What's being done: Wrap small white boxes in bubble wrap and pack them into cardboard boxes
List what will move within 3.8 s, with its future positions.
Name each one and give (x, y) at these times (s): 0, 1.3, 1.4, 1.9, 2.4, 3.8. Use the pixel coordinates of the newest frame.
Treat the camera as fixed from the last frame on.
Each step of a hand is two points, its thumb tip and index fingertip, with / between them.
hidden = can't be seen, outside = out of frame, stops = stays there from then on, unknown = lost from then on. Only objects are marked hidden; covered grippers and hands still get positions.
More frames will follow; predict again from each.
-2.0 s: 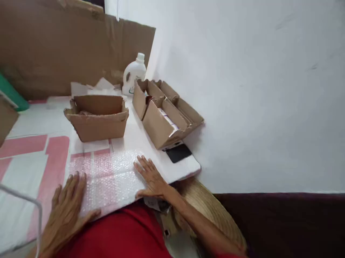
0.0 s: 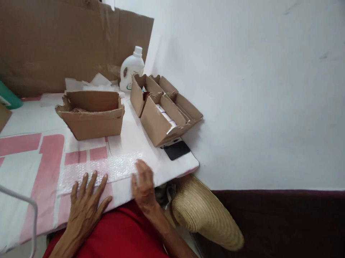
long bubble wrap sheet: (101, 172) (105, 171) (104, 172) (127, 164) (128, 163) (112, 184)
left hand: (105, 195)/(106, 177) (70, 188)/(62, 198) (70, 189)/(63, 200) (118, 170)/(113, 177) (129, 173)/(128, 168) (94, 195)/(93, 184)
right hand: (133, 176)/(133, 163) (105, 197)/(104, 185) (105, 197)/(104, 184) (106, 196)/(104, 186) (110, 193)/(103, 183) (125, 190)/(120, 191)

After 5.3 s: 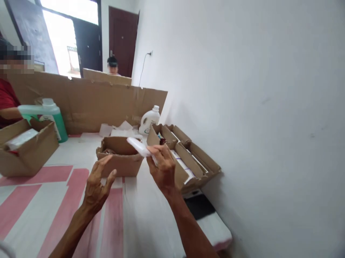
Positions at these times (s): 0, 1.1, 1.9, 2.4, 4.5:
long bubble wrap sheet: (139, 147) (122, 152) (122, 152) (122, 152) hidden
cardboard box with red packets: (120, 157) (120, 157) (140, 159) (46, 187) hidden
left hand: (115, 170)/(113, 156) (95, 158)/(95, 154) (117, 178)/(110, 163) unknown
right hand: (148, 153)/(142, 149) (151, 140)/(147, 140) unknown

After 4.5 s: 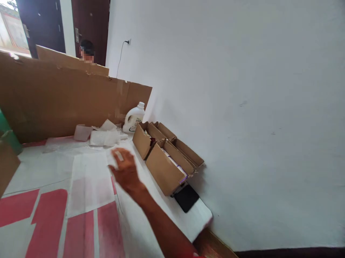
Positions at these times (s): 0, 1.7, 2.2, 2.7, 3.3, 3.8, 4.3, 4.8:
cardboard box with white and purple packs: (168, 168) (91, 190) (92, 188) stops
short bubble wrap sheet: (105, 138) (108, 137) (125, 137) (178, 184) (163, 253) outside outside outside
right hand: (107, 166)/(109, 151) (118, 141)/(120, 137) (138, 137)/(136, 139) (185, 176)/(187, 184) (195, 218)/(182, 215) (153, 236)/(150, 236) outside outside/(111, 238)

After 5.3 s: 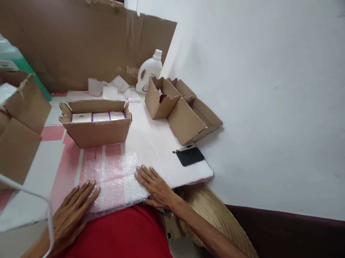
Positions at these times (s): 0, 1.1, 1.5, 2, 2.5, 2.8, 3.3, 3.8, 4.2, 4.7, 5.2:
short bubble wrap sheet: (113, 183) (113, 177) (113, 177) (113, 175) (114, 174) (114, 175) (118, 176) (122, 175) (123, 174) stops
left hand: (88, 213)/(99, 192) (91, 186)/(89, 180) (91, 192)/(102, 181) (101, 191)/(102, 183) (100, 192)/(102, 183) (95, 197)/(101, 182) (100, 204)/(109, 195) (114, 192)/(119, 188) (117, 182)/(117, 169) (115, 194)/(123, 187) (116, 171)/(115, 160)
right hand: (142, 202)/(136, 176) (139, 175)/(139, 180) (139, 174)/(140, 181) (114, 198)/(111, 192) (113, 198)/(110, 193) (99, 199)/(102, 198) (115, 198)/(116, 200) (132, 195)/(128, 190) (135, 185)/(134, 176) (133, 194)/(132, 177) (135, 172)/(136, 177)

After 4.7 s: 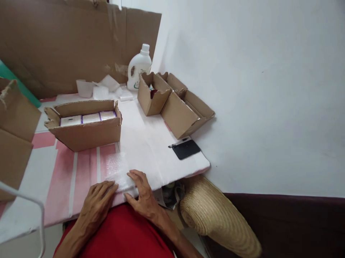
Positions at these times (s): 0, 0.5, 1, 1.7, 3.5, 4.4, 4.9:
cardboard box with white and purple packs: (85, 125) (85, 125) (85, 125) (85, 125) (97, 132) (41, 119) (37, 117)
short bubble wrap sheet: (119, 174) (118, 172) (119, 173) (111, 144) (31, 108) stops
left hand: (111, 194)/(119, 187) (110, 172)/(108, 161) (125, 188)/(124, 170) (90, 164)/(85, 149) (88, 164)/(67, 153) (64, 135)/(39, 136) (85, 144)/(63, 136)
right hand: (130, 192)/(127, 176) (130, 171)/(131, 175) (125, 178)/(122, 163) (116, 148)/(113, 150) (123, 131)/(122, 124) (53, 89)/(50, 98) (97, 102)/(97, 91)

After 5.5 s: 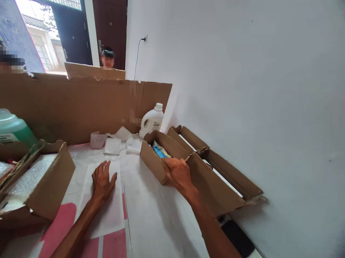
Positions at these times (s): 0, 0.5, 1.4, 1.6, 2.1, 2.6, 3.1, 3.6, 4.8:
cardboard box with blue snack bag: (163, 156) (151, 185) (112, 198) stops
wide bubble wrap sheet: (113, 146) (113, 147) outside outside outside outside outside outside outside
left hand: (114, 171)/(110, 162) (109, 148)/(108, 152) outside outside outside outside outside/(118, 249) outside outside
right hand: (162, 161)/(162, 160) (170, 205)/(156, 200) outside/(111, 236) outside outside outside outside outside outside

